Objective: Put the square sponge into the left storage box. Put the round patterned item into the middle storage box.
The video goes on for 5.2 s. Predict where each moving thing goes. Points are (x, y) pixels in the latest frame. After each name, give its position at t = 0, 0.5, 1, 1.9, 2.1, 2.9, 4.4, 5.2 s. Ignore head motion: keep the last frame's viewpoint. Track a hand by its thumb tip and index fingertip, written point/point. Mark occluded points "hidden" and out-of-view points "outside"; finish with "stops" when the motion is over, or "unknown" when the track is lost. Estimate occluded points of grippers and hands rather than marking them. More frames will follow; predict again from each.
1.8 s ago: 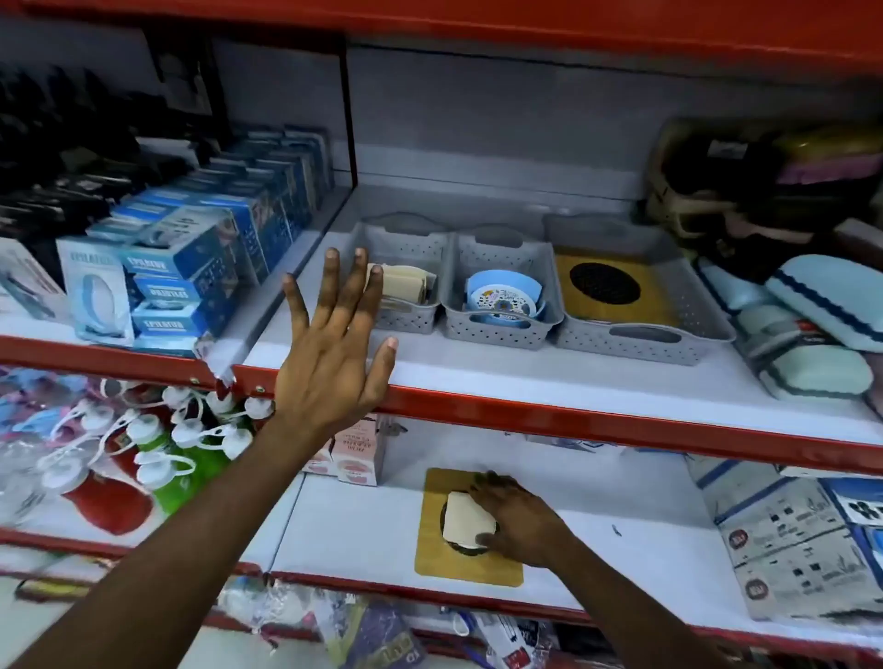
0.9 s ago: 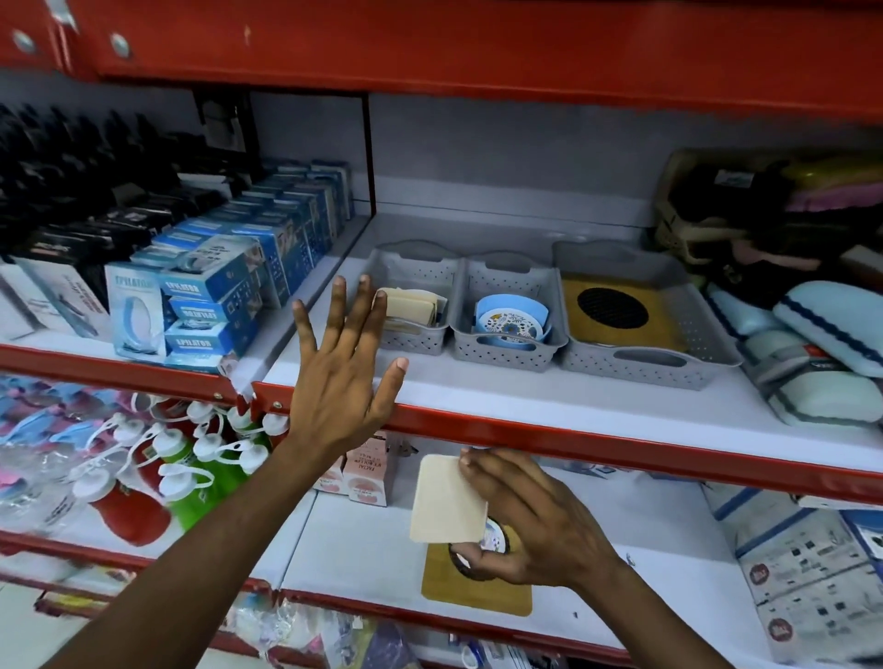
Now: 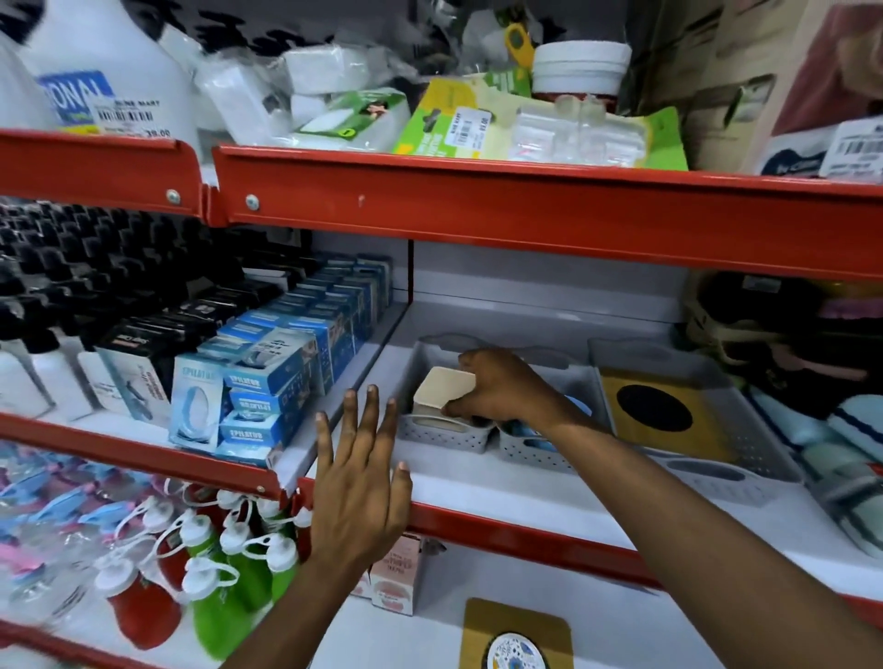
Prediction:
round white patterned coaster: (515, 655) (515, 655) (515, 655) outside outside (522, 522) (551, 414) (548, 422)
left hand: (401, 462)/(389, 397) (400, 468)/(391, 398) (399, 466)/(390, 395) (401, 459)/(391, 400) (401, 461)/(390, 400) (403, 461)/(387, 399) (445, 475)/(429, 409) (445, 478)/(431, 410)
right hand: (443, 410)/(459, 378) (451, 416)/(464, 398) (451, 392)/(460, 332) outside/(529, 623) outside/(523, 621) (511, 570)/(557, 476) (538, 417)/(576, 379) (542, 420)/(544, 412)

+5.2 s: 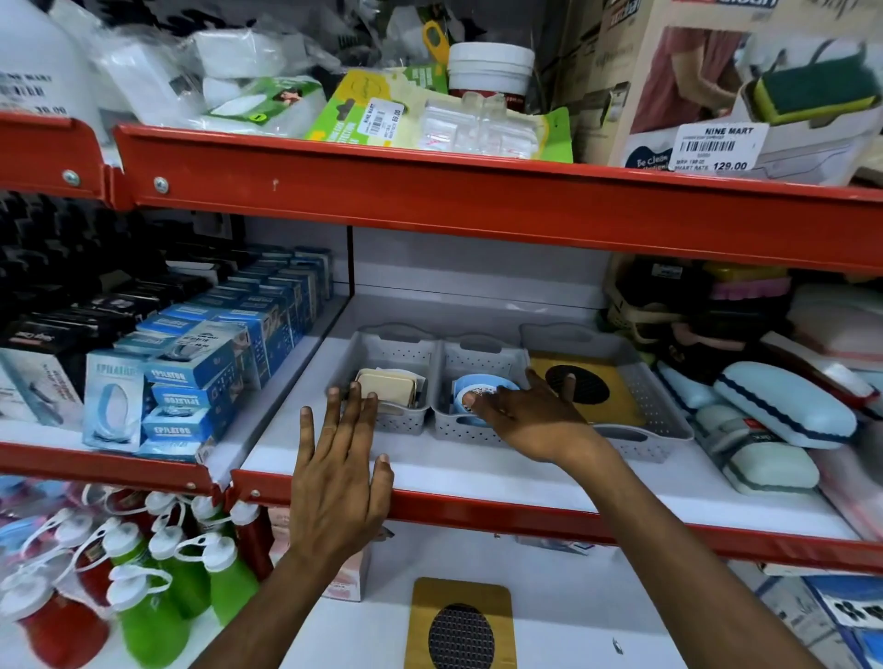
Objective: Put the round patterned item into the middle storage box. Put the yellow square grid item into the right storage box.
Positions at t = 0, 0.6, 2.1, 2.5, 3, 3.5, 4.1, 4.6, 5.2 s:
yellow square mat with black grid: (461, 635) (461, 635) (489, 516) (505, 439) (504, 446) (563, 396) (590, 371) (584, 376) (588, 390)
left hand: (382, 458)/(367, 395) (425, 610)/(420, 536) (407, 519)/(404, 481) (419, 436)/(414, 412) (419, 441)/(415, 416) (484, 402)/(495, 374) (541, 355)/(548, 340) (566, 366)/(564, 347) (573, 413)/(576, 410)
right hand: (472, 398)/(477, 392) (513, 628)/(499, 575) (571, 550)/(577, 516) (595, 467)/(598, 433) (594, 467)/(598, 435) (648, 412)/(647, 388) (650, 369)/(652, 382) (630, 373)/(638, 359) (637, 415)/(624, 416)

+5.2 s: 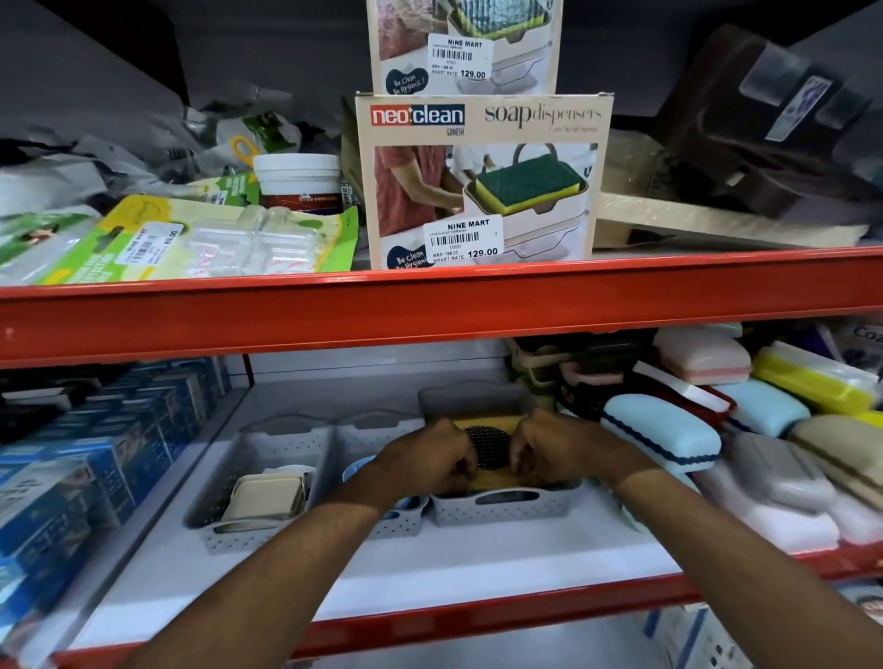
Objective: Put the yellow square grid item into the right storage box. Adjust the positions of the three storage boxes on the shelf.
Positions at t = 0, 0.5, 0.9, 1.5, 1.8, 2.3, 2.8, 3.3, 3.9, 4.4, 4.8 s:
small gray storage basket with cream squares: (265, 487) (265, 487) (265, 487) (265, 487) (265, 487) (258, 487) (249, 489) (245, 491) (238, 511) (214, 553) (210, 560)
small gray storage basket with round coasters: (375, 479) (375, 479) (375, 479) (376, 478) (370, 479) (362, 455) (362, 455) (362, 455) (363, 491) (358, 525) (351, 537)
left hand: (466, 483)/(469, 478) (459, 475)/(472, 470) (438, 435)/(454, 429) (341, 499)/(363, 512) (325, 503)/(351, 513) (195, 525)/(243, 508) (196, 536)/(226, 534) (227, 556)/(256, 499) (195, 571)/(260, 525) (156, 644)/(237, 578) (154, 663)/(233, 593)
right hand: (528, 471)/(517, 475) (522, 472)/(522, 470) (500, 445)/(493, 439) (405, 506)/(424, 515) (394, 503)/(416, 514) (274, 528)/(270, 504) (271, 522)/(300, 525) (309, 530)/(312, 477) (371, 561)/(346, 527) (354, 611)/(330, 564) (318, 609)/(314, 574)

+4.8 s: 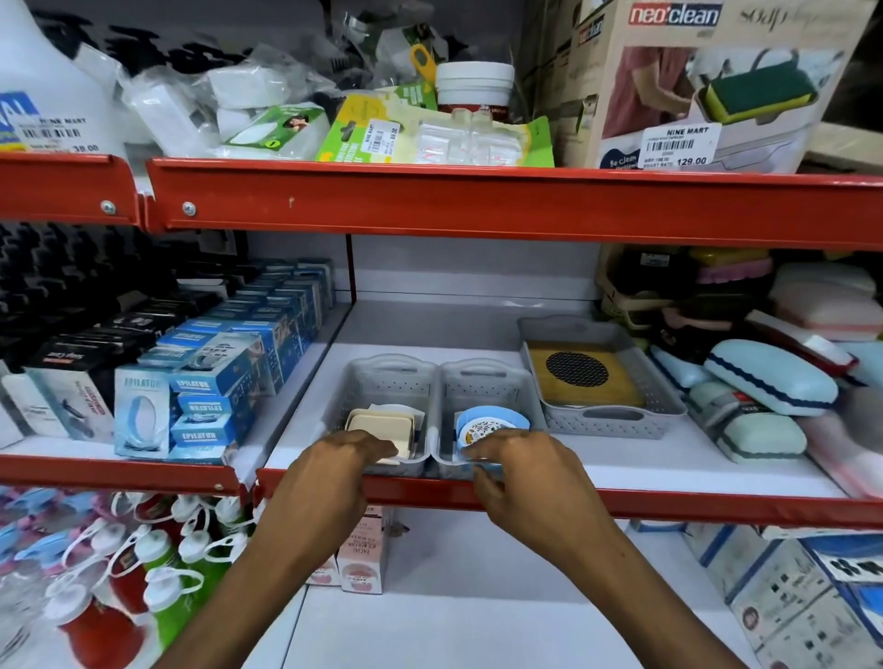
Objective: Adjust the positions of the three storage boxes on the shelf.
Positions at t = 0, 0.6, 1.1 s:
large gray storage basket: (596, 378) (595, 380) (614, 416)
left hand: (344, 482)/(395, 445) (346, 487)/(393, 464) (362, 472)/(396, 453)
right hand: (476, 461)/(465, 438) (605, 425)/(566, 406) (624, 487)/(597, 471)

